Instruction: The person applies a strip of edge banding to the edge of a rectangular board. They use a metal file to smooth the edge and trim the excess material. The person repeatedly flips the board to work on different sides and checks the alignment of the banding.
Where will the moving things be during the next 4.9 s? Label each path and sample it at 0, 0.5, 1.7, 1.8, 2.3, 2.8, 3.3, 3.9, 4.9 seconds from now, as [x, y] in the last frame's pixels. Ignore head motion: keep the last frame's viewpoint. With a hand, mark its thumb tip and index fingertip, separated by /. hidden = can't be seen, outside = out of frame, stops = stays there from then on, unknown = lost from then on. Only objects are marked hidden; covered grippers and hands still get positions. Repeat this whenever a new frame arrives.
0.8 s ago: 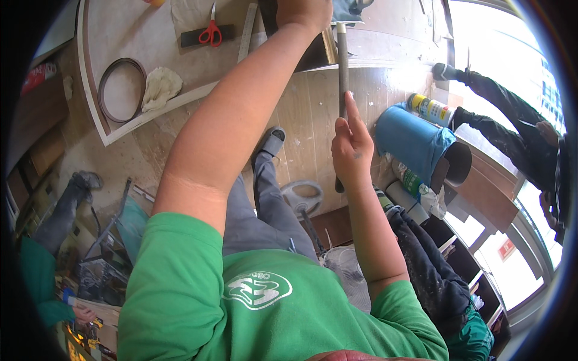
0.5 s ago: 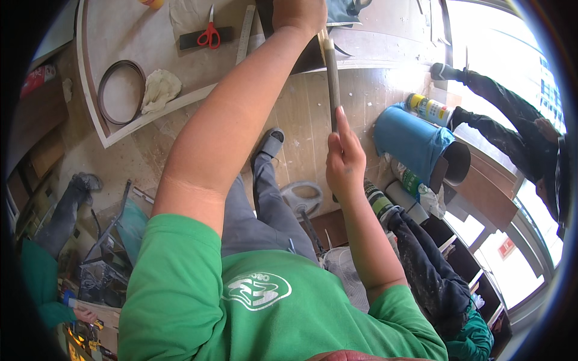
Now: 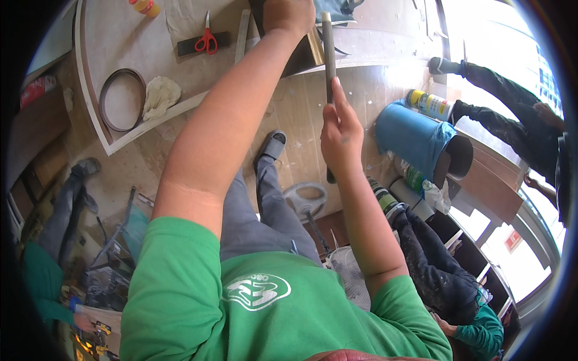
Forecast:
black laminated plywood board: [294, 38] [286, 31] [275, 9] [277, 9] [274, 3] [278, 1] [243, 6] [264, 112] [452, 239]
long metal file: [331, 90] [345, 76] [331, 128] [324, 153] [277, 98] [233, 52] [255, 70] stops
left hand: outside outside outside outside [312, 6]/outside [317, 9]/outside [257, 20]/[241, 12] [164, 250]/[150, 173] [339, 343]/[351, 312]
right hand: [329, 119]/[336, 88] [335, 73]/[341, 53] [327, 126]/[327, 132] [318, 154]/[321, 147] [257, 136]/[264, 126] [240, 76]/[243, 71] [309, 216]/[315, 212] [417, 162]/[408, 137] [448, 250]/[454, 250]

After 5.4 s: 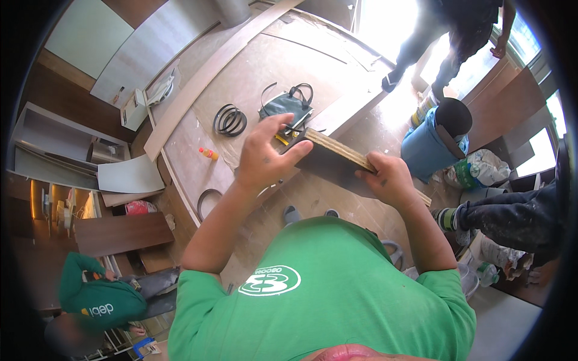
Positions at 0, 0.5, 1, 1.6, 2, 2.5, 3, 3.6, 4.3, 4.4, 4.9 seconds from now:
black laminated plywood board: [349, 168] [343, 180] [337, 182] [339, 181] [343, 181] [346, 180] [354, 184] [359, 185] [377, 212] [379, 214] [387, 218]
left hand: [303, 139]/[293, 130] [299, 131]/[299, 145] [290, 145]/[296, 144] [310, 159]/[301, 147] [303, 150]/[306, 151] [305, 143]/[304, 145] [305, 160]/[299, 157] [302, 148]/[299, 144] [304, 233]/[317, 230] [307, 237]/[322, 231] [264, 229]/[268, 238]
right hand: [361, 172]/[375, 170] [356, 188]/[370, 183] [356, 190]/[372, 186] [355, 188]/[371, 184] [357, 189]/[372, 185] [362, 188]/[375, 183] [364, 190]/[371, 184] [368, 193]/[377, 188] [389, 219]/[395, 215] [390, 221]/[396, 216] [392, 237]/[396, 231]

